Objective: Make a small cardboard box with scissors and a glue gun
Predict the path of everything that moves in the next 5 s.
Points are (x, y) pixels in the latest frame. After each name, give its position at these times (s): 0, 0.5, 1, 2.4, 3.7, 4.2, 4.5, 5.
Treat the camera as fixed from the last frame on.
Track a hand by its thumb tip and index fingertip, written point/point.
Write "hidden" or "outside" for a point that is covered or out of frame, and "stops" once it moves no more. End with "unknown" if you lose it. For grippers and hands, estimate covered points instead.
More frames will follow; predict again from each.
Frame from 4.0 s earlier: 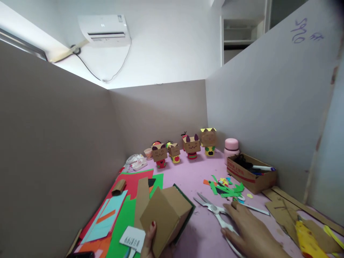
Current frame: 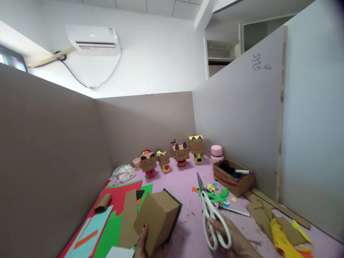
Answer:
small cardboard box with dark green rim: (159, 219) (158, 218) (158, 219) (160, 221) (164, 223) (181, 242) (179, 245) outside
white-handled scissors: (210, 209) (212, 215) (203, 219) (202, 222) (210, 217) stops
left hand: (154, 223)/(149, 217) (154, 224)/(149, 214) (155, 228)/(145, 218) (153, 232)/(148, 219) (171, 240)/(141, 221) (145, 231)/(146, 219) unknown
right hand: (206, 215)/(205, 215) (207, 226)/(203, 222) (205, 240)/(200, 212) (205, 240)/(202, 215) (216, 228)/(211, 213) (209, 245)/(202, 247) (209, 253)/(201, 221) outside/(202, 222)

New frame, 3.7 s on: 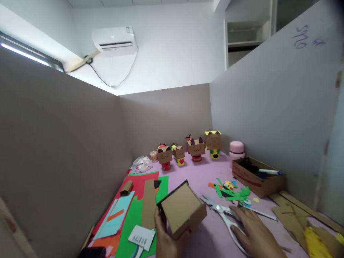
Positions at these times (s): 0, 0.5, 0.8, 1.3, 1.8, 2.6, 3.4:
small cardboard box with dark green rim: (182, 210) (198, 230) (198, 232) (210, 246) (212, 247) (203, 230) (202, 229)
left hand: (189, 226)/(160, 205) (164, 215)/(164, 205) unknown
right hand: (235, 224)/(229, 209) (229, 237)/(221, 238) (228, 245)/(220, 214) outside/(221, 214) outside/(222, 211) (222, 256)/(220, 204) outside/(218, 205)

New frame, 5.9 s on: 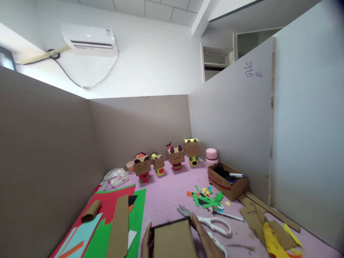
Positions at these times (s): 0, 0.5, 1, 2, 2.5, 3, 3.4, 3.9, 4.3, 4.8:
small cardboard box with dark green rim: (173, 240) (171, 239) (174, 245) (174, 241) (176, 245) (175, 250) (159, 236) (180, 250) (171, 246) (153, 233)
left hand: (150, 226)/(149, 216) (144, 225)/(145, 218) (150, 243)/(151, 224) outside/(155, 222) unknown

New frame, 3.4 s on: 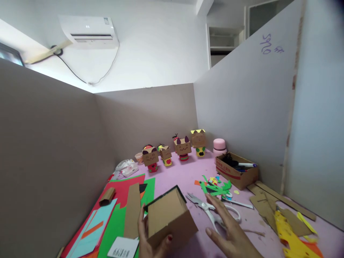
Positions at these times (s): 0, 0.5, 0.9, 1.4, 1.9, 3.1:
small cardboard box with dark green rim: (170, 219) (190, 232) (181, 228) (163, 216) (158, 216) (160, 217)
white-handled scissors: (210, 209) (210, 209) (210, 209) (210, 209) (210, 209) (201, 217)
left hand: (164, 227)/(143, 207) (170, 223)/(163, 204) (183, 249)/(155, 210) (154, 221)/(149, 214) (145, 220)/(154, 214) (148, 219)/(152, 214)
right hand: (208, 230)/(207, 197) outside/(206, 199) outside/(208, 197) (213, 214)/(211, 197) (222, 226)/(215, 210) (208, 232)/(200, 212)

